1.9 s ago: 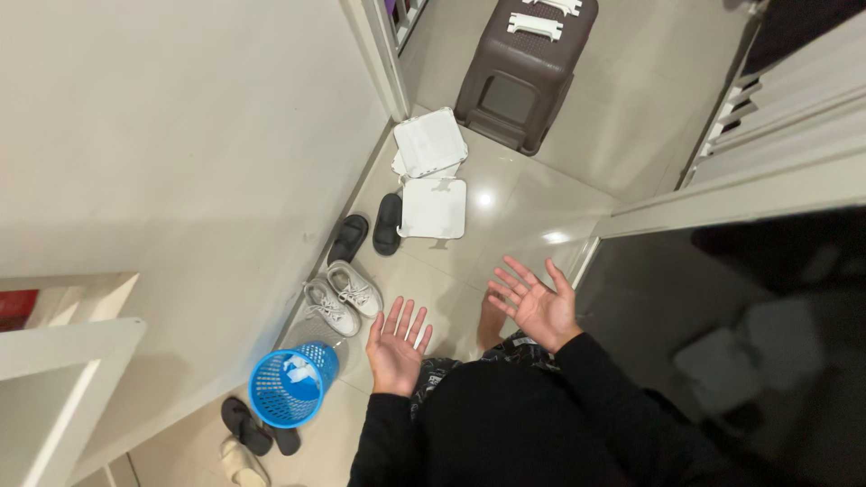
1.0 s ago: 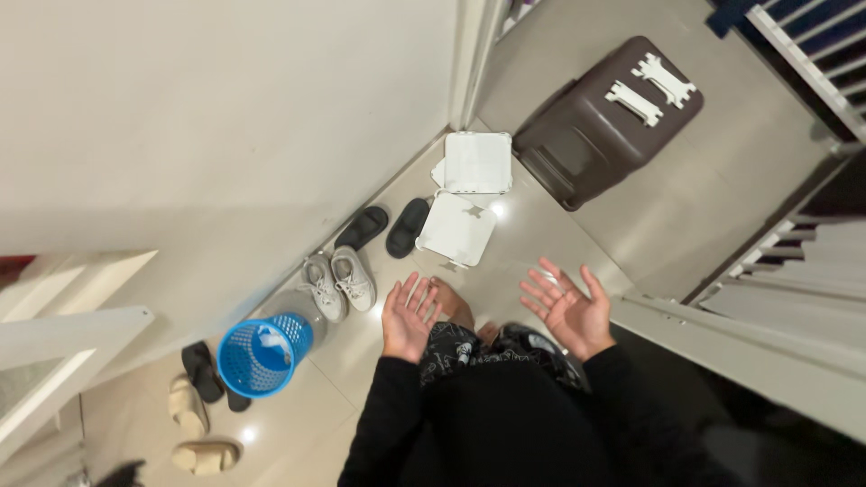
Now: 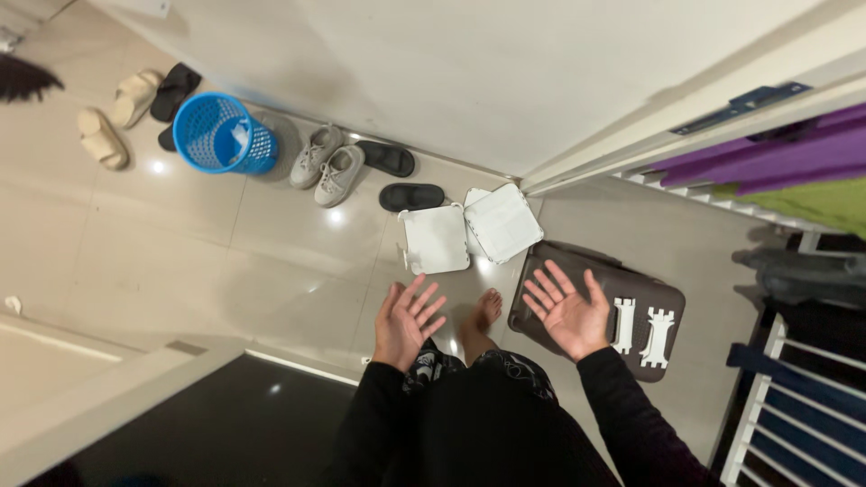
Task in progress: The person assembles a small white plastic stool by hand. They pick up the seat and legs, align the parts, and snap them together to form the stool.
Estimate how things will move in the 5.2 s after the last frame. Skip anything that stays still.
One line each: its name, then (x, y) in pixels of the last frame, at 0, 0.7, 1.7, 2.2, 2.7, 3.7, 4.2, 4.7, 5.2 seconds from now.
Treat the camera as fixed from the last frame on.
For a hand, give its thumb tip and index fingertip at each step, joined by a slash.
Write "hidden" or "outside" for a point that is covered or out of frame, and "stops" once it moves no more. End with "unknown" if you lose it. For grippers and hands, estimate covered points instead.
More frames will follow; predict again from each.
white square plastic panel: (436, 239) (436, 239) (424, 230) (418, 238) (418, 236) (426, 241) (419, 197) (427, 193) (418, 209)
white plastic stool leg: (468, 249) (468, 249) (463, 261) (457, 251) (455, 254) (436, 245) (422, 218) (429, 220) (426, 235)
white plastic stool leg: (410, 261) (410, 261) (410, 261) (404, 268) (401, 265) hidden hidden hidden (411, 287)
white plastic stool leg: (403, 218) (403, 218) (403, 218) (385, 226) (381, 226) (388, 250) (398, 279) (400, 281) (404, 290)
white plastic stool leg: (456, 208) (456, 208) (456, 208) (432, 213) (426, 215) (420, 334) (406, 312) (406, 311) (411, 322)
left hand: (393, 286)/(423, 276) (382, 277)/(397, 276) (440, 258)/(447, 232) (442, 261)/(445, 233) (437, 250)/(438, 236) (418, 257)/(405, 254) (401, 224)/(389, 224) (406, 221)/(395, 219) (399, 233)/(388, 234)
right hand: (589, 270)/(546, 262) (489, 247)/(475, 256) (458, 249)/(456, 253) (452, 243)/(454, 245) (450, 248)/(457, 247) (425, 260)/(448, 239) (404, 231)/(430, 211) (415, 228)/(443, 208) (423, 250)/(442, 229)

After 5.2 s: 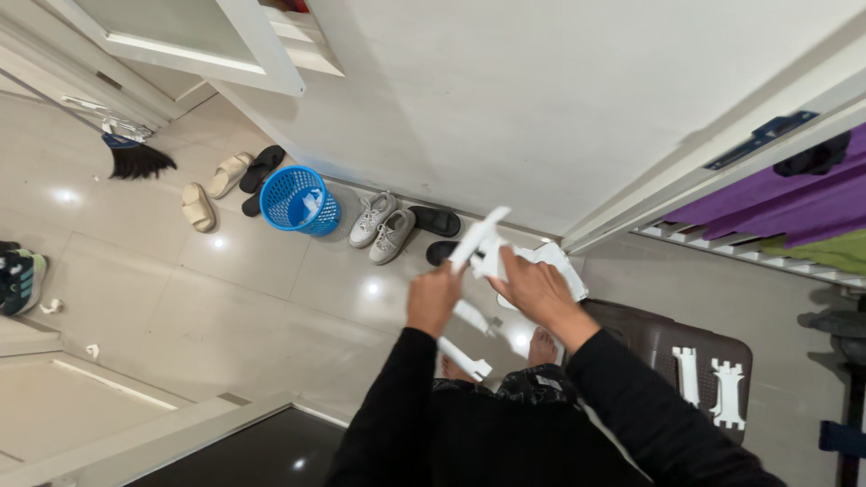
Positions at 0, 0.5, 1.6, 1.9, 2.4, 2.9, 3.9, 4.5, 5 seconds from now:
white square plastic panel: (474, 243) (417, 277) (516, 314) (545, 316) (546, 314) (523, 304) (457, 278) (425, 281) (523, 306)
white plastic stool leg: (492, 261) (524, 289) (636, 382) (672, 365) (697, 352) (701, 384) stops
white plastic stool leg: (472, 317) (469, 260) (583, 307) (598, 308) (588, 299) (616, 315) (454, 307) (533, 333) (640, 372)
white plastic stool leg: (471, 318) (469, 333) (554, 380) (561, 382) (564, 374) (554, 369) (532, 258) (466, 205) (527, 225)
white plastic stool leg: (464, 358) (435, 359) (496, 368) (509, 360) (520, 365) (482, 398) hidden (505, 281) (591, 301)
left hand: (457, 264)/(445, 266) (407, 279)/(398, 297) (505, 302)/(481, 314) (538, 300)/(509, 304) (538, 301)/(518, 316) (486, 321)/(475, 328) (427, 305)/(425, 301) (390, 280)/(381, 280) (482, 282)/(480, 290)
right hand: (488, 277)/(505, 257) (519, 299)/(535, 286) (624, 393)/(644, 391) (654, 377)/(677, 375) (675, 355)/(707, 359) (628, 297)/(597, 325) (437, 317)/(461, 300) (522, 350)/(541, 319) (623, 375)/(652, 374)

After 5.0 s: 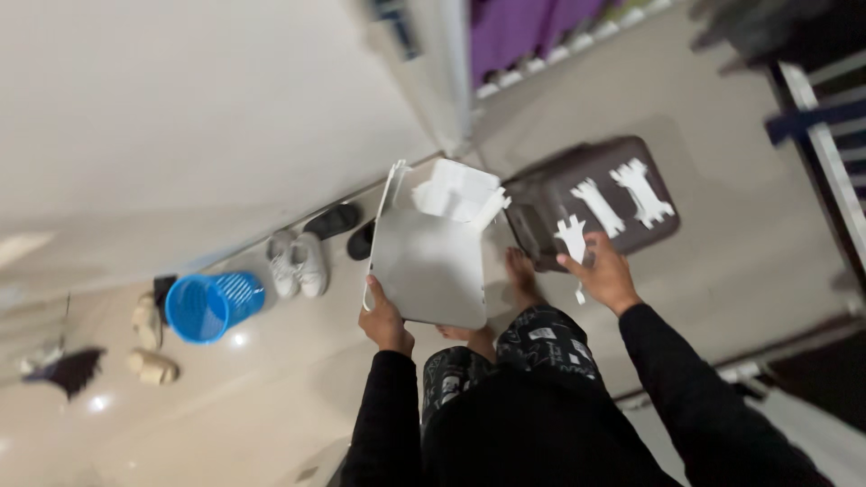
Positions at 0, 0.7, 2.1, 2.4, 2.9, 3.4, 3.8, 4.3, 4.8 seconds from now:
white square plastic panel: (428, 264) (475, 233) (352, 285) (341, 289) (342, 293) (299, 322) (395, 311) (470, 295) (511, 280)
white plastic stool leg: (574, 241) (643, 173) (661, 196) stops
white plastic stool leg: (395, 179) (465, 162) (370, 304) (349, 320) (349, 325) (436, 289) (512, 260) (605, 235) (605, 195)
white plastic stool leg: (490, 208) (534, 199) (389, 233) (386, 229) (385, 237) (321, 239) (406, 214) (494, 207) (539, 199)
left hand: (369, 276)/(382, 277) (431, 235)/(437, 248) (376, 307)/(360, 288) (363, 312)/(351, 299) (355, 320)/(346, 305) (274, 320)/(282, 340) (347, 296)/(351, 307) (426, 272)/(422, 277) (470, 261)/(471, 272)
right hand: (559, 256)/(587, 233) (634, 191)/(660, 173) (379, 330)/(372, 302) (348, 344)/(353, 319) (353, 347)/(353, 324) (428, 306)/(438, 282) (511, 275)/(522, 253) (597, 253)/(617, 240) (598, 211)/(624, 195)

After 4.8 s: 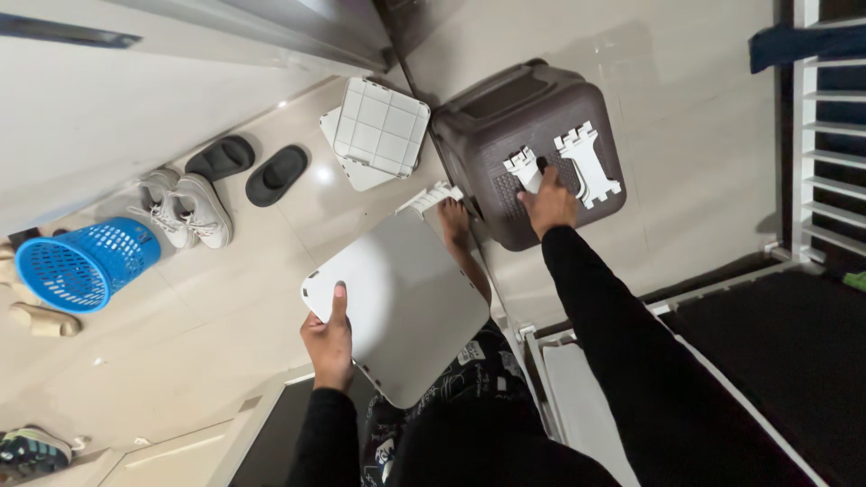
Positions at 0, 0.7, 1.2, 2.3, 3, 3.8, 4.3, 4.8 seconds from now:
white square plastic panel: (396, 306) (362, 270) (295, 253) (262, 257) (350, 289) (381, 295) (373, 266) (358, 272)
white plastic stool leg: (528, 172) (533, 208) (533, 208) (533, 208) (533, 208) hidden hidden hidden
white plastic stool leg: (433, 198) (427, 228) (320, 302) (352, 300) (476, 259) (535, 160) (557, 189) (557, 189)
left hand: (341, 290)/(348, 298) (308, 351)/(306, 320) (274, 347)/(257, 325) (208, 339)/(217, 336) (269, 333)/(281, 317) (316, 315)/(334, 312) (314, 334)/(338, 317) (332, 345)/(340, 337)
right hand: (519, 192)/(549, 172) (390, 282)/(395, 242) (267, 401)/(264, 360) (332, 363)/(308, 337) (458, 302)/(479, 279) (526, 188)/(555, 167) (437, 269)/(443, 271) (383, 292)/(386, 280)

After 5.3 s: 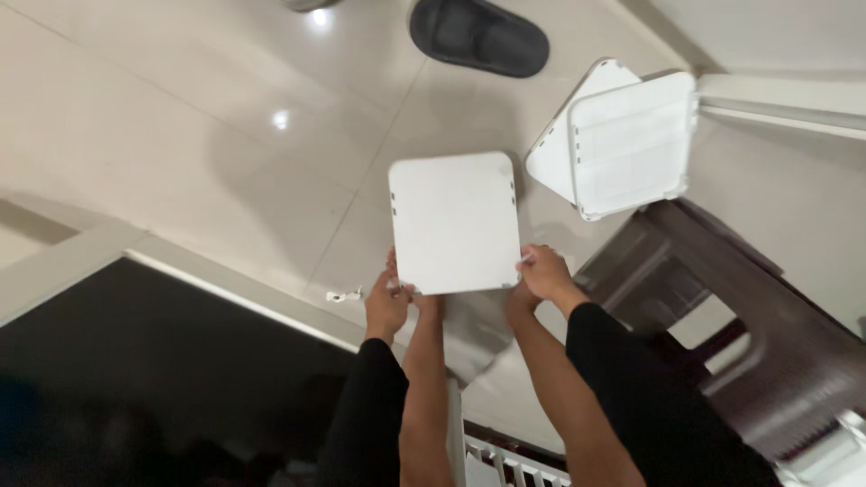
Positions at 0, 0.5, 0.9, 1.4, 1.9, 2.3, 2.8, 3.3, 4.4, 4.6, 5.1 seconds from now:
white square plastic panel: (455, 223) (431, 180) stops
white square plastic panel: (632, 143) (632, 143) (638, 139) (585, 205) (574, 235) (576, 194) (581, 172) stops
left hand: (411, 285)/(399, 271) (386, 211)/(371, 204) (488, 232)/(482, 226) (515, 206)/(509, 205) (516, 215)/(510, 211) (533, 224)/(526, 217) (527, 209)/(521, 212) (508, 342)/(539, 324) unknown
right hand: (518, 263)/(522, 251) (563, 205)/(587, 193) (593, 215)/(595, 206) (662, 263)/(658, 257) (652, 184)/(669, 166) (604, 237)/(600, 236) (612, 233)/(621, 234) (513, 344)/(520, 305) unknown

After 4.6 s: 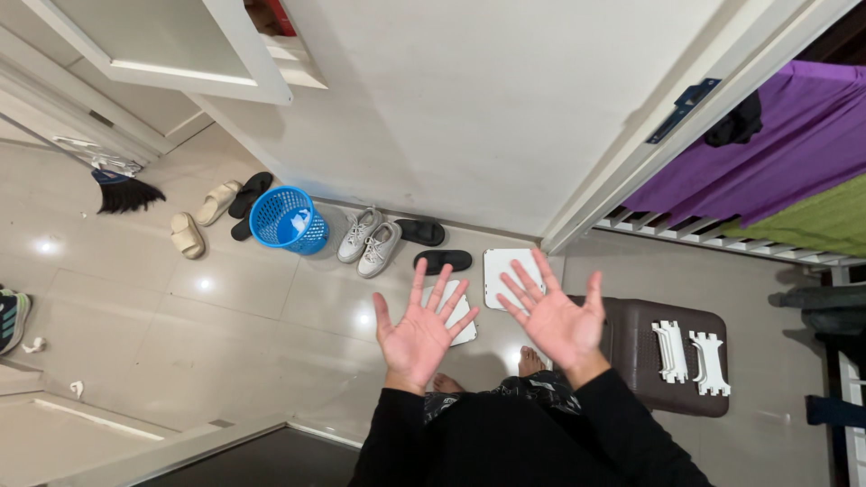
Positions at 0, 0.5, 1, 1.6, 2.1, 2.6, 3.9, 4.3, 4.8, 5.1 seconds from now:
white square plastic panel: (455, 311) (455, 311) (455, 311) (455, 311) (455, 311) (455, 311) (432, 304) (438, 262) (484, 268) (493, 298)
left hand: (373, 296)/(425, 264) (360, 307)/(395, 278) (478, 303)/(492, 297) (467, 364)/(470, 362) (414, 361)/(416, 362) (427, 354)/(424, 357) (428, 326)/(414, 328) (402, 310)/(393, 314) (474, 264)/(461, 213) (487, 258)/(485, 268)
right hand: (603, 269)/(531, 250) (628, 291)/(567, 273) (658, 316)/(609, 306) (590, 330)/(576, 330) (493, 340)/(490, 342) (485, 340)/(487, 340) (470, 284)/(472, 282) (468, 252)/(465, 257) (503, 266)/(503, 258) (550, 263)/(573, 232)

